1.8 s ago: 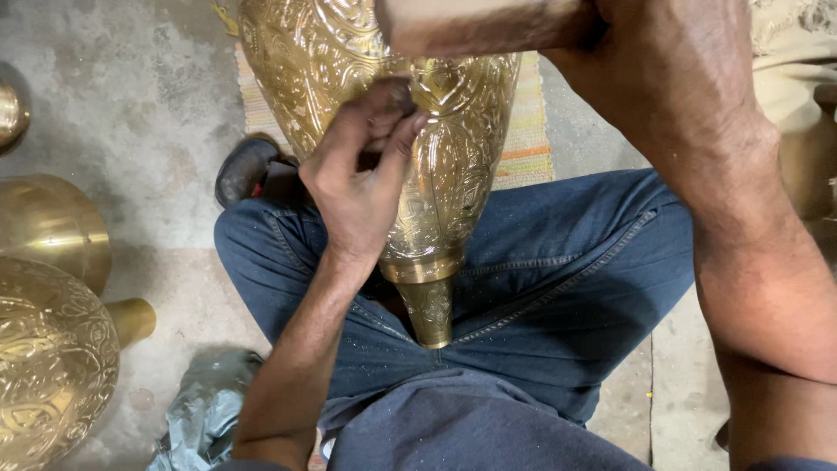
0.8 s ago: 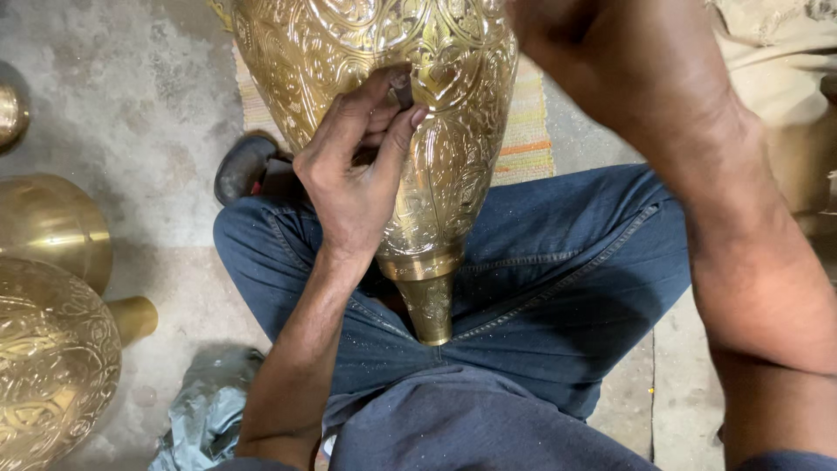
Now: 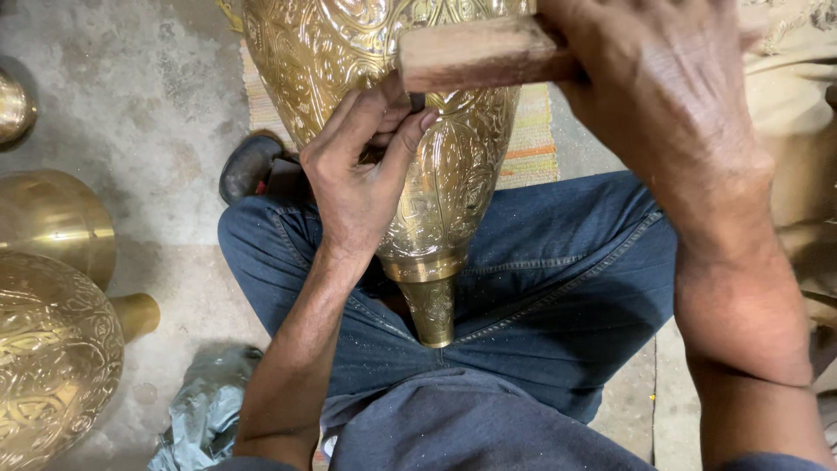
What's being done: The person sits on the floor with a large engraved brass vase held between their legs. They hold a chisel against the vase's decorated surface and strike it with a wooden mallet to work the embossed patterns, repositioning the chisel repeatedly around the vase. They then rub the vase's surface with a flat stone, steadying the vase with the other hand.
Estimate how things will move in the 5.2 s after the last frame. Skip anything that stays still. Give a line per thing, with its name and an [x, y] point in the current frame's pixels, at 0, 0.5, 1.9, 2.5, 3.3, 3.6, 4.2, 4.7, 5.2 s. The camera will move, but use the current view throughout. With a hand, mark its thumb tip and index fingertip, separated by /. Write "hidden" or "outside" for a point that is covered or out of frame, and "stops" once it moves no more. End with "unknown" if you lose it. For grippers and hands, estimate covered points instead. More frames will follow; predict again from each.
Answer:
wooden mallet stick: [569, 47] [573, 44] hidden [567, 58] [574, 42] [546, 27] [557, 48] [555, 125] [551, 117]
left hand: [424, 119]/[404, 78] [425, 122]/[406, 80] [420, 127]/[401, 88] [420, 129]/[403, 101] [420, 129]/[398, 87] [419, 129]/[403, 101] [423, 126]/[407, 105] [291, 145]/[252, 143] [244, 91]/[232, 91]
right hand: [553, 43]/[566, 28] [574, 47]/[577, 28] [563, 48]/[594, 34] [562, 63]/[575, 39] [583, 51]/[575, 26] [569, 49]/[598, 17] [565, 34]/[578, 31] [523, 86]/[553, 36] outside

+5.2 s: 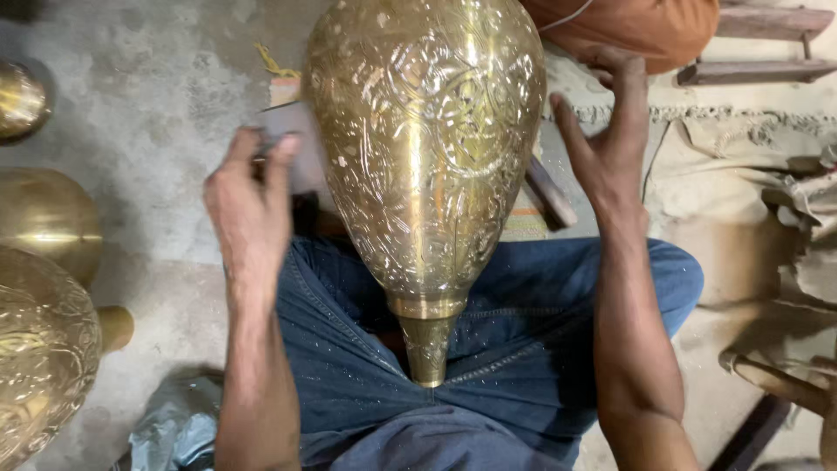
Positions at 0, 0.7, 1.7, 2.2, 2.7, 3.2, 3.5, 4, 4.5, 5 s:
small metal chisel: hidden hidden [406, 187] [403, 190] [401, 204] hidden hidden hidden hidden hidden
flat grey sharpening stone: [290, 148] [428, 150] [430, 160] [429, 162] [428, 164] [429, 162] [428, 158] [427, 157] [422, 155] [419, 157]
left hand: [292, 128]/[276, 126] [381, 165]/[386, 137] [404, 212]/[406, 171] [397, 218]/[402, 179] [404, 217]/[405, 179] [408, 207]/[410, 166] [406, 211]/[408, 168] [403, 205]/[408, 169] [402, 203]/[404, 165] [395, 196]/[398, 167]
right hand: [548, 88]/[591, 42] [411, 211]/[449, 105] [406, 216]/[448, 115] [403, 222]/[446, 122] [409, 217]/[446, 121] [406, 216]/[444, 116] [408, 215]/[446, 108] [419, 227]/[454, 108] [614, 196]/[646, 186] [719, 263]/[726, 261]

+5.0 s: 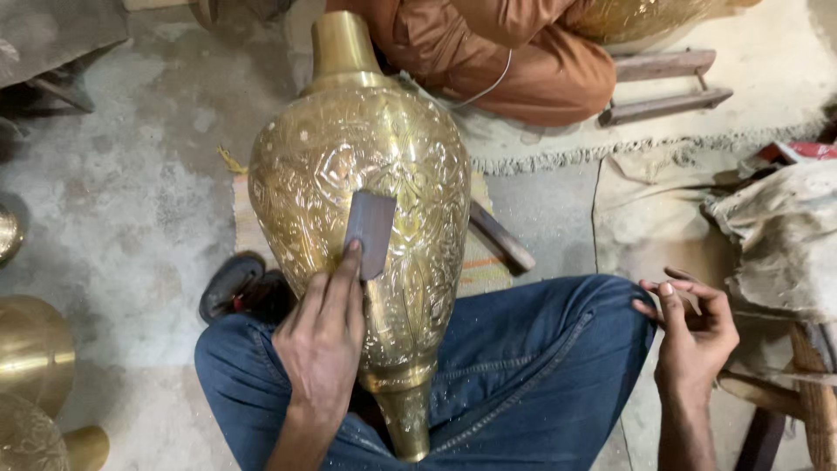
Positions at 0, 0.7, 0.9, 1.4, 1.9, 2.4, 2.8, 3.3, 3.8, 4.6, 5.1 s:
small metal chisel: hidden hidden hidden hidden hidden hidden [351, 269] [354, 265] [360, 244] [363, 268] [366, 245]
right hand: [668, 285]/[674, 282] [691, 341]/[697, 337] [600, 290]/[598, 302] [360, 296]/[370, 183] [364, 298]/[374, 189] [365, 292]/[373, 184] [361, 293]/[373, 185] [362, 296]/[376, 190] [362, 297]/[375, 190] [362, 292]/[376, 189] [365, 287]/[377, 189]

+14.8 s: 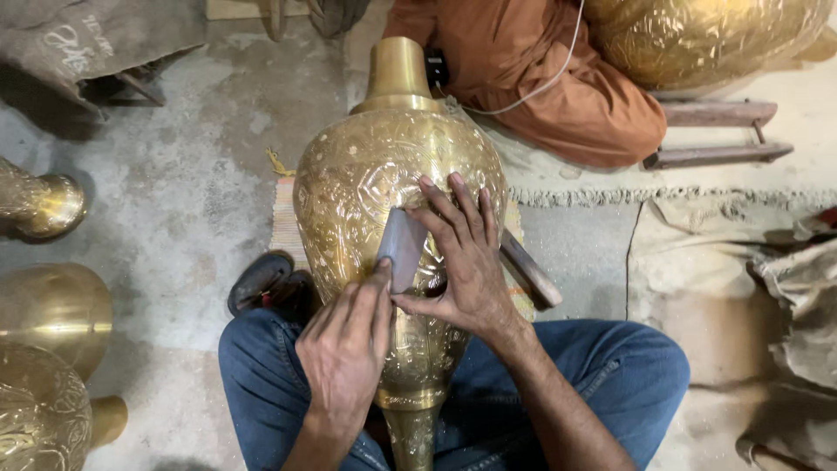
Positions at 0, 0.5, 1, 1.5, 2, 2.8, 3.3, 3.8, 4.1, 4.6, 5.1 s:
left hand: [384, 277]/[381, 248] [385, 272]/[383, 247] [387, 270]/[386, 246] [386, 272]/[386, 248] [387, 270]/[386, 243] [388, 265]/[386, 238] [389, 270]/[389, 245] [390, 263]/[386, 236] [391, 261]/[388, 238] [391, 268]/[387, 241] [389, 274]/[386, 245]

